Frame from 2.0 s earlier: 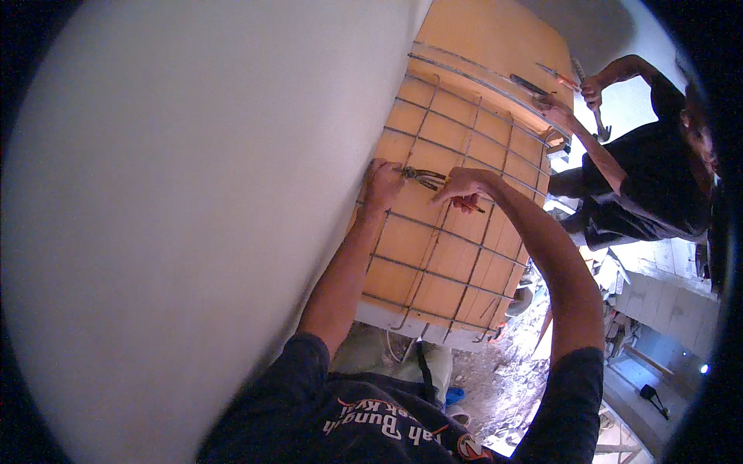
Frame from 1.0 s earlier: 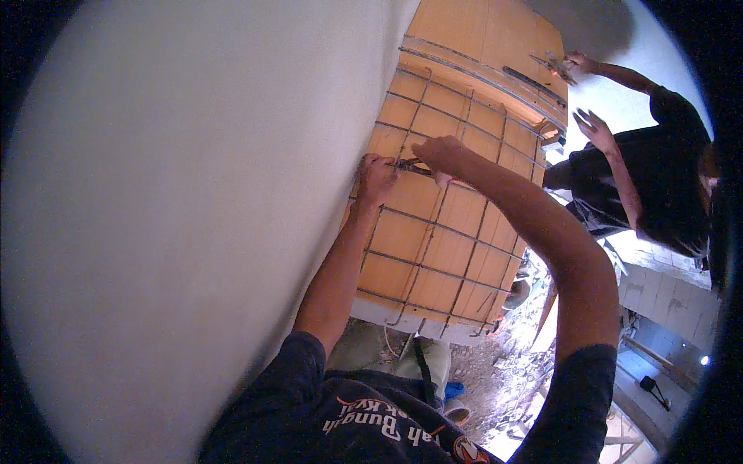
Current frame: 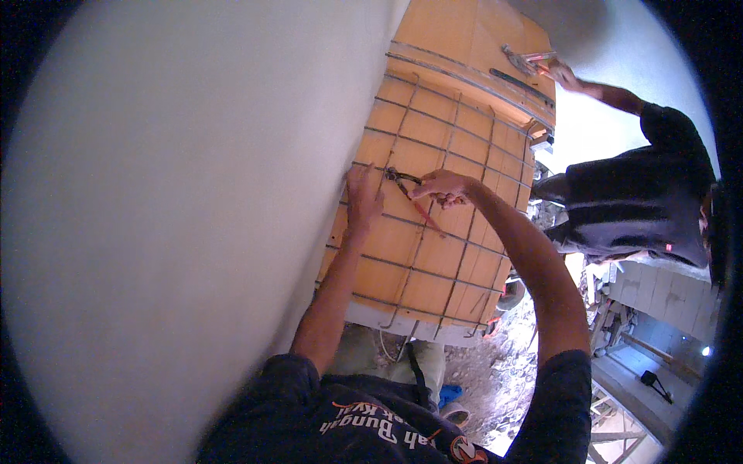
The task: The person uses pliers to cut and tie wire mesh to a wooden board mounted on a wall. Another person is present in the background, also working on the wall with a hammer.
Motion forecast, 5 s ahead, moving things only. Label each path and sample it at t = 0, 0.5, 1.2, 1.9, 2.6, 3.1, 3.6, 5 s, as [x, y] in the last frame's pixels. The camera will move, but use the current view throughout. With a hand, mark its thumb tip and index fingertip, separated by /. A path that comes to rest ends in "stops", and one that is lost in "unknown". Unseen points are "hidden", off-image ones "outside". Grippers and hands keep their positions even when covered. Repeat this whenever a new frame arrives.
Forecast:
red-handled pliers: [412, 194] [417, 208] [437, 223] [440, 251] [417, 223] [424, 199] [413, 203] [382, 443]
left hand: [382, 192]/[374, 167] [400, 201]/[392, 191] [389, 158]/[383, 163] [385, 184]/[382, 168] [376, 175]/[374, 164] [387, 168]/[381, 164] [380, 166]/[377, 170] [447, 328]/[454, 322]
right hand: [416, 193]/[427, 197] [419, 215]/[414, 206] [441, 244]/[435, 224] [443, 275]/[439, 254] [415, 238]/[414, 227] [417, 211]/[418, 201] [408, 209]/[408, 205] [376, 436]/[371, 440]

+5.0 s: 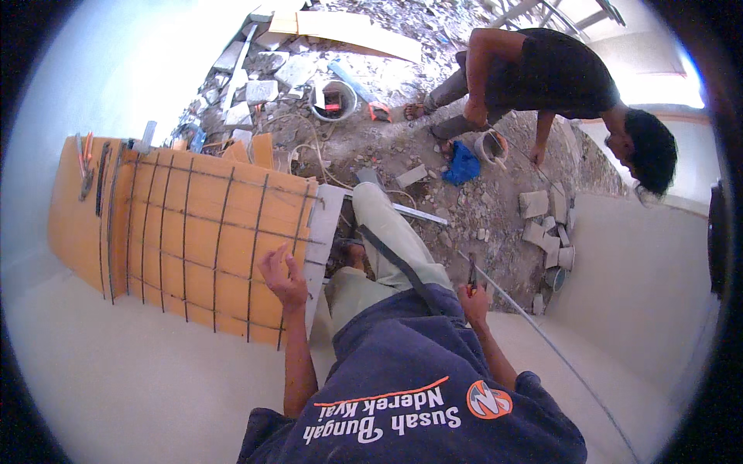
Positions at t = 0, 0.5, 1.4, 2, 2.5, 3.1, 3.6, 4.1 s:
red-handled pliers: [472, 278] [470, 262] [363, 134] [370, 133] [378, 126] [403, 52] [308, 138] [251, 244]
bundle of tie wire: hidden hidden hidden hidden [369, 201] [394, 28] [188, 314] [213, 351]
left hand: [288, 256]/[283, 247] [315, 255]/[312, 249] [409, 218]/[399, 216] [361, 220]/[346, 221] [379, 201]/[375, 198] [399, 69]/[389, 67] [271, 241]/[268, 229] [281, 308]/[266, 306]
right hand: [461, 286]/[468, 289] [462, 268]/[469, 269] [363, 152]/[370, 148] [374, 150]/[378, 147] [382, 141]/[386, 139] [393, 64]/[396, 62] [319, 133]/[313, 126] [272, 225]/[258, 211]

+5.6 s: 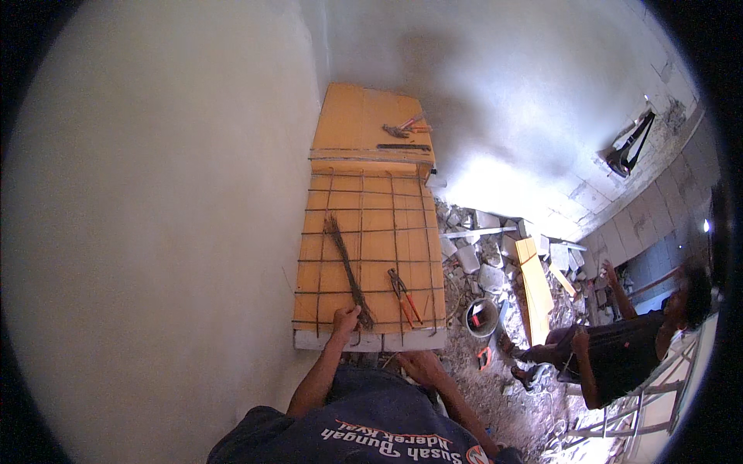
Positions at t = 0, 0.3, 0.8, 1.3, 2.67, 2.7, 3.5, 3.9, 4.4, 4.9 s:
thin strand of tie wire: hidden hidden hidden [366, 237] [439, 267] [447, 269] [382, 239] [404, 276] [405, 275] [413, 278]
left hand: [358, 307]/[359, 314] [356, 308]/[356, 315] [386, 296]/[373, 280] [373, 256]/[384, 266] [431, 286]/[433, 289] [433, 288]/[436, 292] [384, 248]/[396, 250] [402, 278]/[407, 269] [403, 278]/[409, 272] [413, 288]/[418, 283]
right hand: [398, 359]/[408, 366] [509, 411]/[511, 422] [508, 385]/[499, 400] [426, 383]/[431, 390] [460, 284]/[464, 268] [462, 280]/[465, 264] [422, 317]/[429, 287] [419, 320]/[418, 316] stops

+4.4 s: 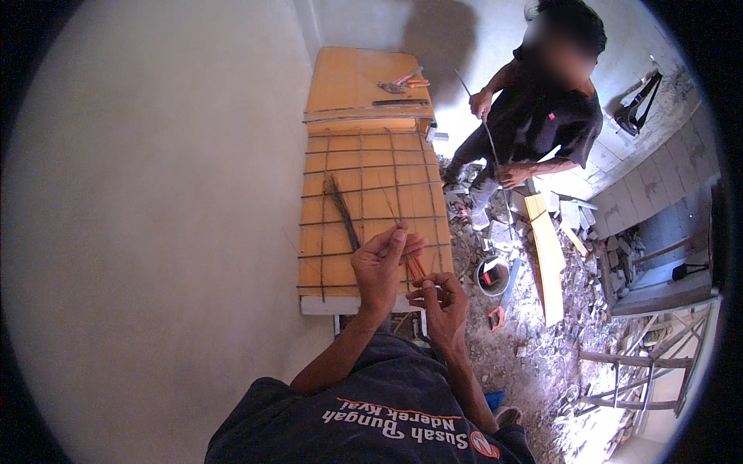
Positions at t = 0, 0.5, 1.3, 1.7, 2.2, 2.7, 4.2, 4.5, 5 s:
thin strand of tie wire: [402, 230] [410, 232] [411, 297] [418, 301] [434, 294] [448, 287] hidden [457, 294] hidden
left hand: [398, 232]/[405, 225] [409, 242]/[417, 238] [317, 184]/[322, 178] [370, 194]/[376, 190] [393, 209]/[399, 213] [383, 218]/[393, 215] [398, 229]/[409, 237] [407, 246]/[411, 240] [355, 282]/[340, 282]
right hand: [427, 283]/[425, 280] [426, 278]/[422, 275] [412, 318]/[403, 323] [421, 318]/[413, 302] [440, 326]/[433, 320] [447, 303]/[441, 310] [417, 320]/[422, 295] [464, 302]/[458, 294] [457, 295]/[454, 292]

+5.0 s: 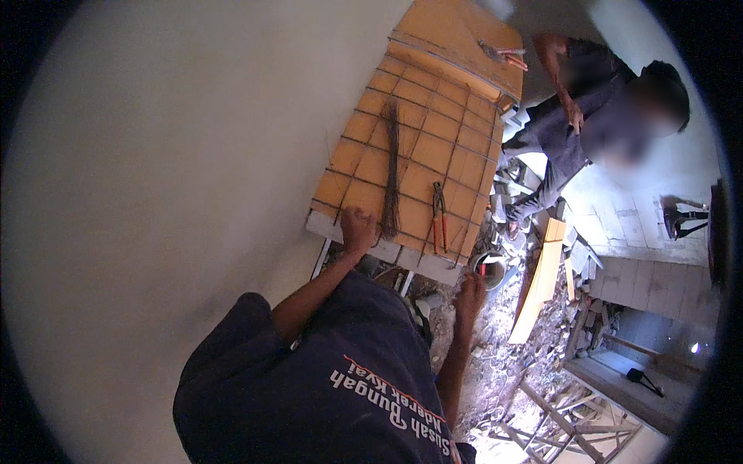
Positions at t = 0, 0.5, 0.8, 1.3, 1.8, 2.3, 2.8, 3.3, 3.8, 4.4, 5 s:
red-handled pliers: [439, 215] [439, 215] [439, 215] [439, 215] [439, 215] [439, 215] [439, 215] [439, 215] [439, 215] [435, 208] [399, 197]
bundle of tie wire: [392, 169] [392, 169] [388, 166] [396, 158] [379, 101] [374, 109] [364, 117] stops
thin strand of tie wire: hidden hidden hidden hidden [459, 298] [458, 292] [431, 262] [432, 255] [427, 256] [411, 258] [399, 258]
left hand: [376, 215]/[361, 208] [367, 222]/[369, 225] [379, 208]/[386, 216] [407, 203]/[402, 198] [375, 133]/[366, 124] [388, 161]/[378, 143] [430, 252]/[431, 252] [430, 248]/[427, 250] [414, 249]/[406, 249] [414, 263]/[402, 259] [403, 262]/[391, 261]
right hand: [472, 276]/[470, 271] [385, 215]/[401, 213] [386, 214]/[392, 213] [404, 233]/[413, 221] [465, 301]/[457, 301] [463, 303]/[461, 301] [436, 279]/[437, 278] [433, 262]/[432, 263] [446, 265]/[447, 267] [427, 227]/[439, 230] [421, 214]/[427, 214]

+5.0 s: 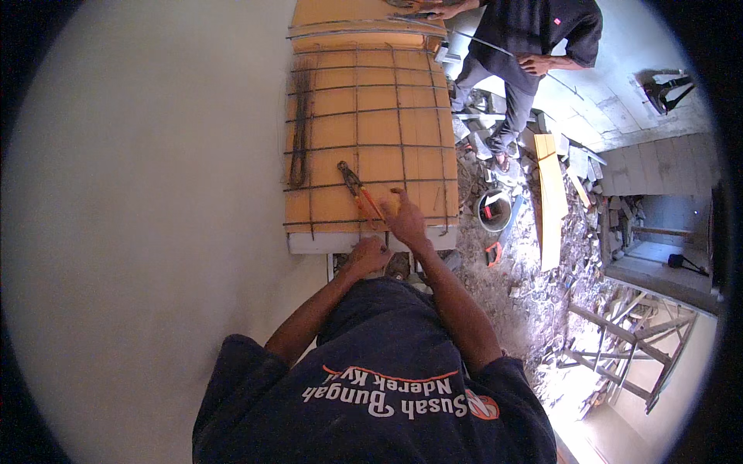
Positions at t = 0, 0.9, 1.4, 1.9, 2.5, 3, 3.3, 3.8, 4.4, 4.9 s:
thin strand of tie wire: [389, 249] [415, 230] [407, 231] [403, 224] [404, 221] stops
left hand: [393, 252]/[382, 255] [410, 231]/[401, 232] [407, 230]/[400, 233] [408, 231]/[400, 234] [408, 232]/[401, 234] [401, 233]/[399, 234] [399, 239]/[394, 240] [394, 206]/[391, 202] [386, 204]/[382, 202] [387, 210]/[382, 207]
right hand: [388, 201]/[397, 196] [424, 237]/[423, 235] [412, 226]/[415, 224] [410, 225]/[414, 225] stops

